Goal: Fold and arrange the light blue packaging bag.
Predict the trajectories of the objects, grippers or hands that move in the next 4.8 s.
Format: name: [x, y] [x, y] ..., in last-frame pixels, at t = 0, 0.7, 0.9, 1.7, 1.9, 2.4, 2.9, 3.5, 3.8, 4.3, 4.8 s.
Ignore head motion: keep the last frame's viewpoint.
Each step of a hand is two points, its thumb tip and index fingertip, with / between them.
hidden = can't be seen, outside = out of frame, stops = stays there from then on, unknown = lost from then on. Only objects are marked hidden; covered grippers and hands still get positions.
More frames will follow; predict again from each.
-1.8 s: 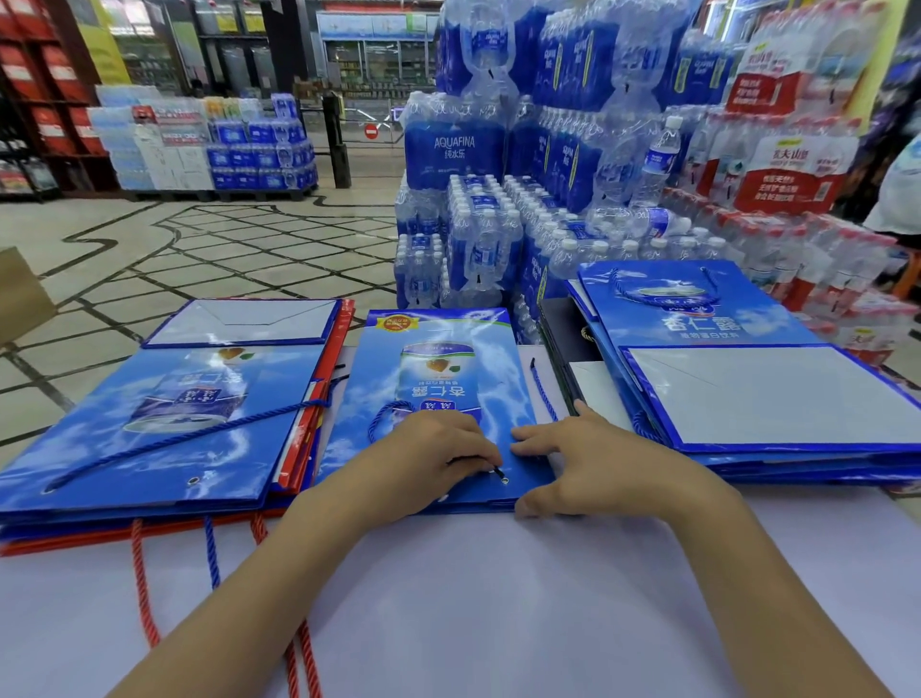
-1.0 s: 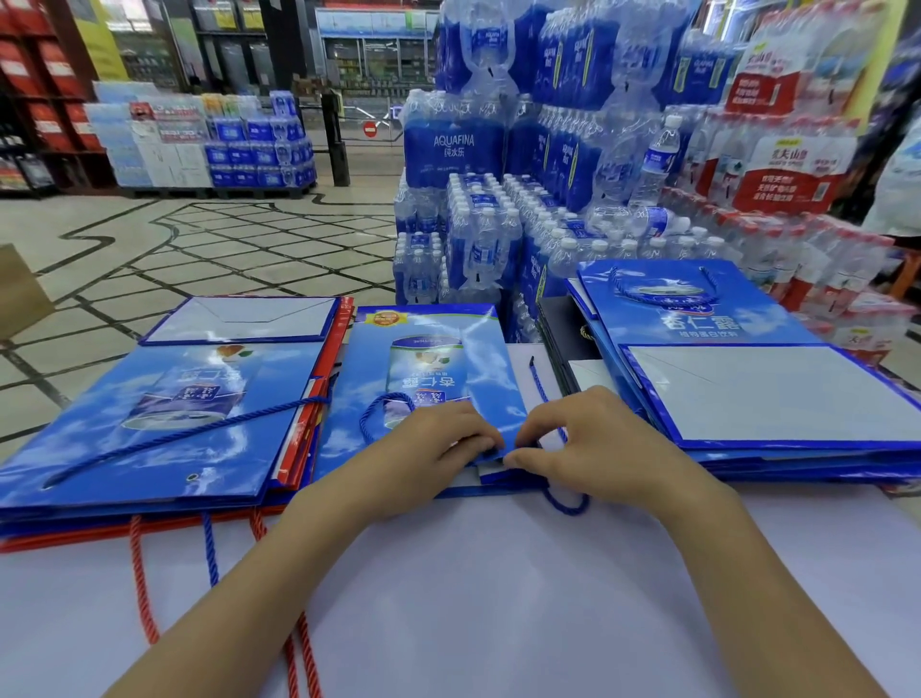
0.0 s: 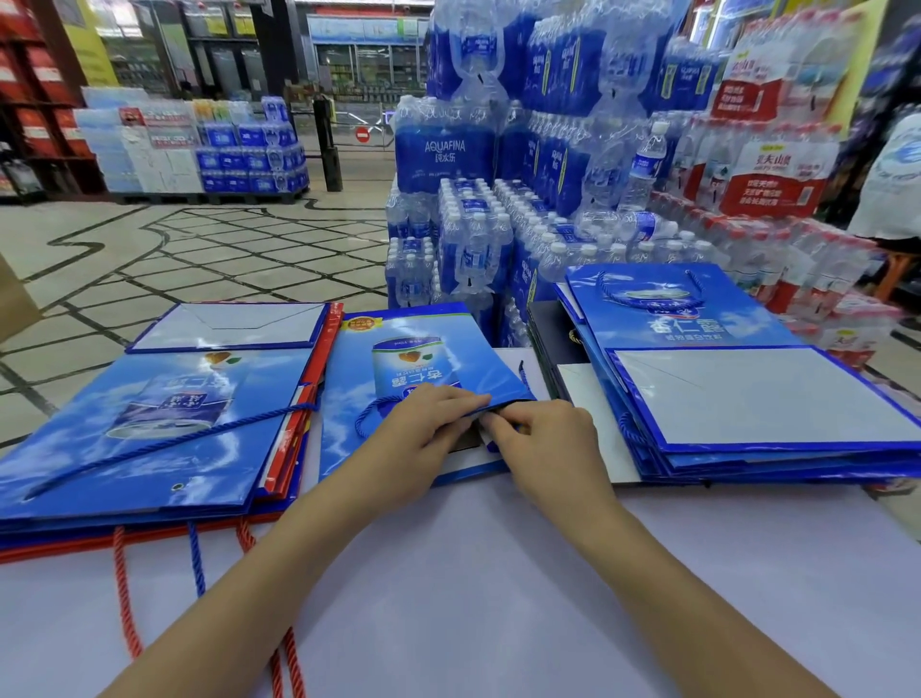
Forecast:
light blue paper bag with rope handles: [414, 374] [405, 375] [408, 376] [413, 393] [416, 390] [414, 369] [427, 300] [411, 342] [430, 370] [446, 388] [426, 390]
left hand: [473, 414]/[493, 396] [460, 413]/[478, 413] [459, 422]/[478, 410] [408, 359]/[407, 330] [458, 431]/[472, 399] [464, 428]/[468, 361] [428, 381]/[428, 308] [366, 323]/[349, 300] [350, 338]/[347, 345] [373, 389]/[335, 410] [469, 441]/[455, 426]
right hand: [487, 409]/[496, 445] [486, 417]/[498, 420] [489, 415]/[499, 405] [475, 430]/[514, 452] [493, 418]/[521, 424] [539, 368]/[529, 352] [460, 409]/[453, 431] [468, 438]/[469, 422] [525, 400]/[519, 385] [543, 428]/[515, 402] [535, 431]/[500, 411]

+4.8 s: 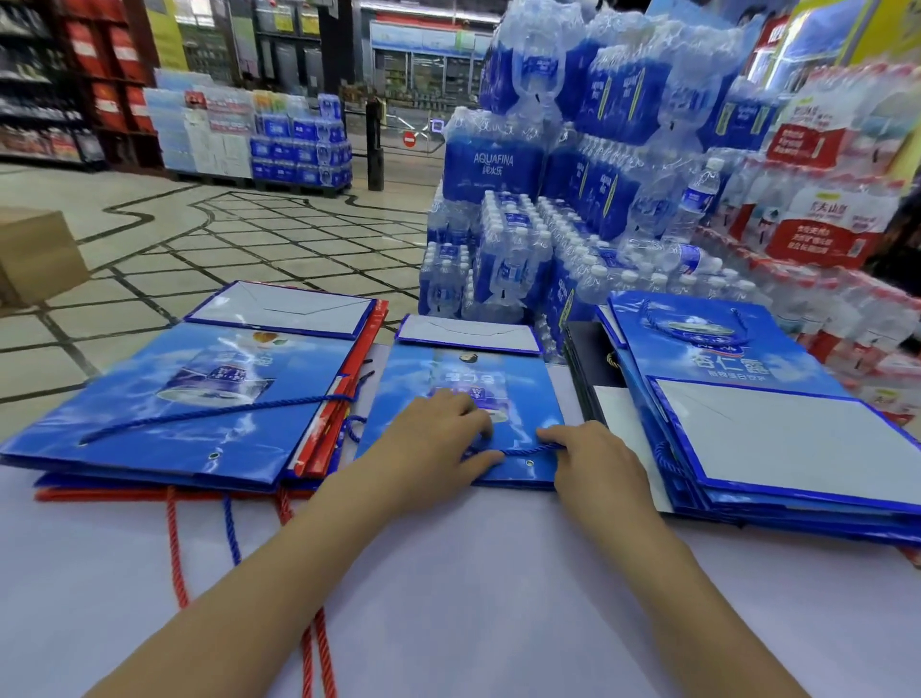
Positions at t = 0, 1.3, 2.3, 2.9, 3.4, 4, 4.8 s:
left hand: [504, 448]/[489, 432] [486, 443]/[465, 447] [515, 448]/[508, 437] [510, 438]/[513, 434] [505, 440]/[508, 439] [455, 474]/[472, 470] [513, 438]/[512, 430]
right hand: [568, 448]/[534, 423] [527, 431]/[528, 424] [528, 438]/[522, 450] [531, 485]/[525, 453] [536, 480]/[535, 462] [531, 478]/[526, 454] [525, 483]/[507, 462]

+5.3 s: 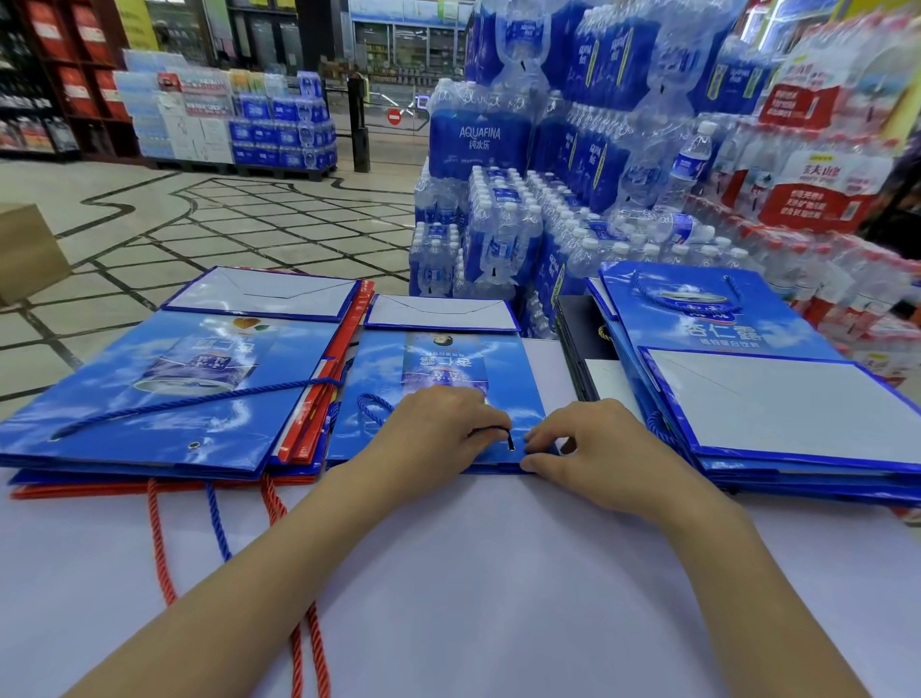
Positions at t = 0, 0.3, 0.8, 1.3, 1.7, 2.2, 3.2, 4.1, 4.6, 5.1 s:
light blue paper bag with rope handles: [439, 374] [437, 371] [439, 370] [441, 370] [443, 372] [443, 371] [444, 371] [443, 371] [452, 381] [465, 393]
left hand: [506, 422]/[512, 426] [503, 414]/[509, 414] [502, 411]/[506, 415] [507, 408]/[507, 413] [506, 421]/[510, 427] [506, 433]/[521, 409] [480, 407]/[508, 392] [500, 404]/[493, 418] [494, 366]/[468, 396] [485, 406]/[485, 380]
right hand: [519, 455]/[521, 454] [523, 448]/[520, 451] [521, 448]/[520, 449] [520, 447]/[523, 450] [521, 450]/[521, 453] [526, 428]/[527, 432] [517, 420]/[536, 452] [520, 414]/[534, 419] [494, 443]/[519, 458] [534, 409]/[566, 413]

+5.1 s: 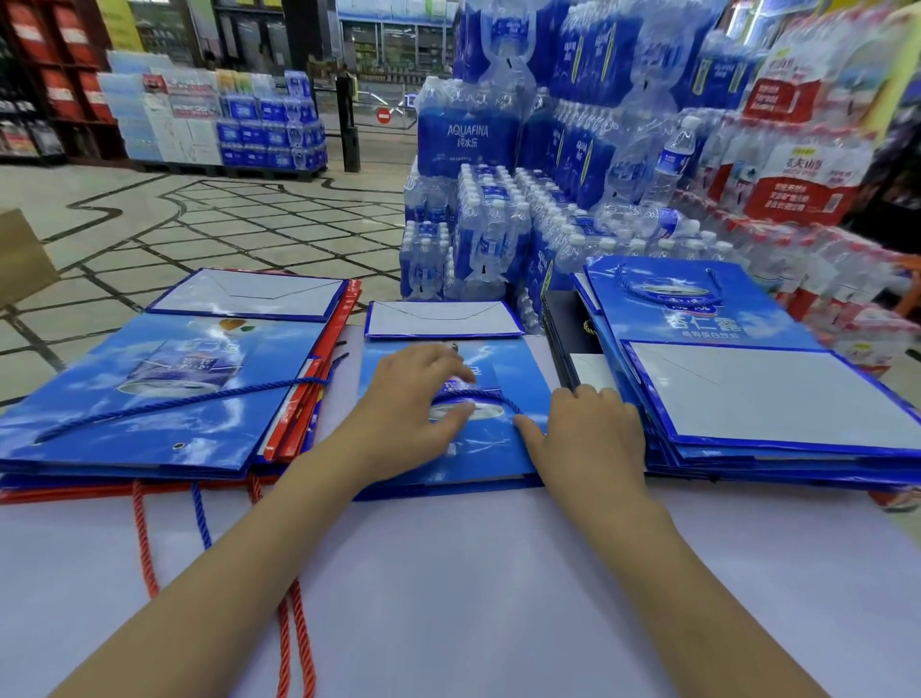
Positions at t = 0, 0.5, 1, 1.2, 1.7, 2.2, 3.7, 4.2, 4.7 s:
light blue paper bag with rope handles: [449, 389] [445, 383] [454, 366] [481, 328] [719, 174] [794, 319] [738, 328] stops
light blue paper bag with rope handles: [183, 366] [183, 366] [183, 366] [183, 366] [183, 366] [183, 366] [183, 366] [202, 365] [231, 309]
left hand: [470, 402]/[471, 377] [458, 396]/[447, 378] [435, 369]/[437, 365] [440, 349]/[412, 329] [594, 236]/[592, 256] [694, 331]/[655, 368] [270, 310]/[274, 310] [115, 390]/[51, 409] [94, 342]/[62, 354]
right hand: [518, 403]/[551, 407] [536, 389]/[563, 381] [517, 383]/[519, 384] [550, 328]/[542, 322] [807, 208]/[788, 194] [872, 368]/[868, 383] [342, 312]/[365, 308] [222, 402]/[268, 406] [288, 342]/[293, 341]

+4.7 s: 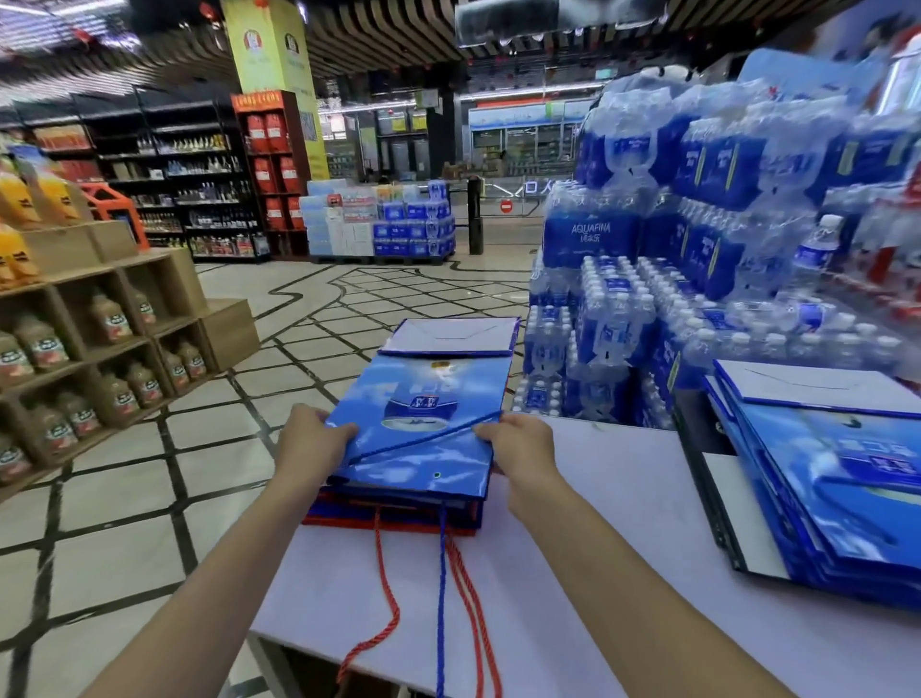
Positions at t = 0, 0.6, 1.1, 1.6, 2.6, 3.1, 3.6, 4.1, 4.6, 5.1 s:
light blue paper bag with rope handles: [427, 402] [581, 458] [580, 469] [582, 468] [580, 469] [581, 469] [581, 468] [573, 461] [570, 453] [571, 452]
left hand: [357, 424]/[338, 429] [527, 462]/[526, 464] [603, 489]/[602, 479] [578, 470]/[571, 467] [576, 475]/[557, 478] [576, 482]/[578, 449] [626, 492]/[621, 492] [611, 486]/[620, 486] [605, 485]/[616, 489] [608, 493]/[617, 498]
right hand: [475, 433]/[478, 432] [680, 473]/[680, 487] [655, 491]/[670, 473] [673, 479]/[675, 490] [624, 497]/[647, 509] [648, 496]/[643, 506] [643, 488]/[640, 495] [621, 539]/[629, 501] [622, 538]/[627, 490] [620, 530]/[626, 491]

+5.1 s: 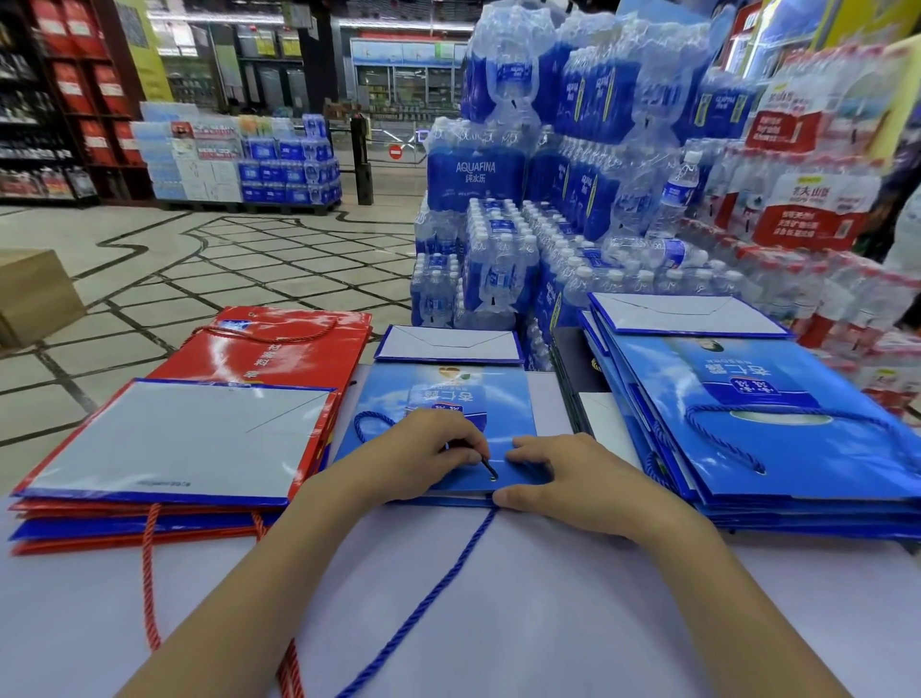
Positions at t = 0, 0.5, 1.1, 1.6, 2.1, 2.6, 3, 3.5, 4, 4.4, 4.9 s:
light blue paper bag with rope handles: [445, 404] [444, 402] [443, 396] [439, 395] [438, 396] [438, 397] [437, 399] [442, 411] [450, 415] [451, 413] [444, 377]
left hand: [478, 448]/[490, 452] [478, 452]/[496, 459] [486, 437]/[504, 426] [482, 431]/[503, 426] [479, 426]/[495, 424] [480, 432]/[470, 451] [459, 413]/[463, 442] [433, 356]/[436, 333] [498, 477]/[504, 435] [513, 502]/[516, 444] [490, 419]/[500, 364]
right hand: [490, 491]/[500, 443] [490, 488]/[500, 460] [511, 434]/[537, 439] [508, 429]/[517, 448] [519, 438]/[528, 439] [510, 433]/[516, 443] [507, 436]/[511, 436] [490, 447]/[533, 472] [515, 433]/[544, 437] [549, 429]/[549, 419] [546, 421]/[535, 391]

